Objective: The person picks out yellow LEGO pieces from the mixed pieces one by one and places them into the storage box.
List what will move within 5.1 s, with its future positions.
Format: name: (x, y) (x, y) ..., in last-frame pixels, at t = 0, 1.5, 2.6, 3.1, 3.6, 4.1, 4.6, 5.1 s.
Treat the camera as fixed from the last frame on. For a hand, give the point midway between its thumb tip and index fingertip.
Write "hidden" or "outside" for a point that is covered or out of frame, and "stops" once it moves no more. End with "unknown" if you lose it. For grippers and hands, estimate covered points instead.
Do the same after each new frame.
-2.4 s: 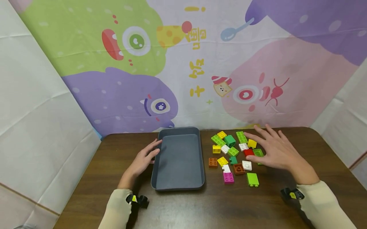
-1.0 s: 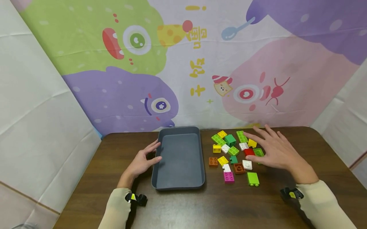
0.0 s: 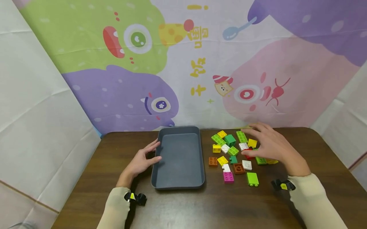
right hand: (237, 140) (241, 142) (242, 147) (244, 147) stops

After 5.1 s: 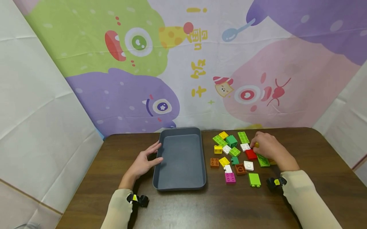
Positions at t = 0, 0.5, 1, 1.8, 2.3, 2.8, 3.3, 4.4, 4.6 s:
small yellow LEGO brick: (257, 144) (257, 144) (257, 143) (255, 142) (252, 139) (248, 139) (248, 140) (246, 134) (244, 135)
right hand: (247, 149) (247, 149) (246, 147) (243, 145) (241, 141) (238, 141) (236, 142) (234, 136) (232, 137)

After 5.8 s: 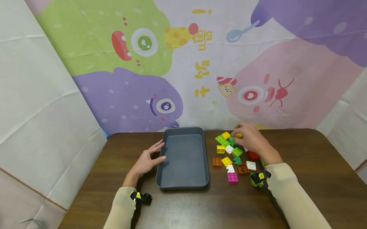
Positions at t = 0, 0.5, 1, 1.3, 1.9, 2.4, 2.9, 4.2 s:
small yellow LEGO brick: (239, 135) (233, 135) (227, 135) (223, 134) (212, 135) (204, 137) (200, 136) (193, 126)
right hand: (228, 137) (223, 137) (216, 137) (213, 138) (204, 138) (196, 140) (193, 139) (186, 130)

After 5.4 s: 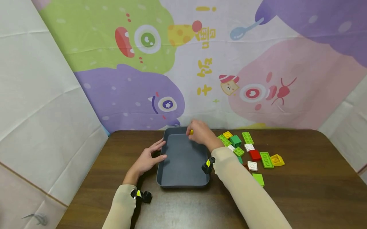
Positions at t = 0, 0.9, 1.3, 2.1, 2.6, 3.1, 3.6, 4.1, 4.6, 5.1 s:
small yellow LEGO brick: (192, 132) (192, 137) (192, 140) (190, 142) hidden hidden hidden hidden hidden (195, 142)
right hand: (186, 136) (188, 141) (189, 144) (189, 146) (188, 148) (188, 147) (187, 146) (187, 145) (187, 144) (188, 138)

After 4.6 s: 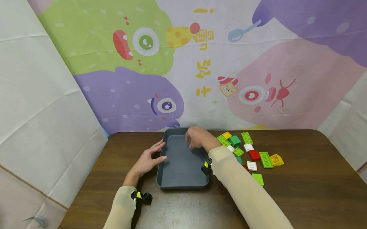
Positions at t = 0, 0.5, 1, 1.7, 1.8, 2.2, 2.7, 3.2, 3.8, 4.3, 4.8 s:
right hand: (187, 144) (188, 139) (190, 138) (197, 136) (198, 135) (202, 134) (209, 133) (216, 132) (218, 134) (219, 138) (220, 141)

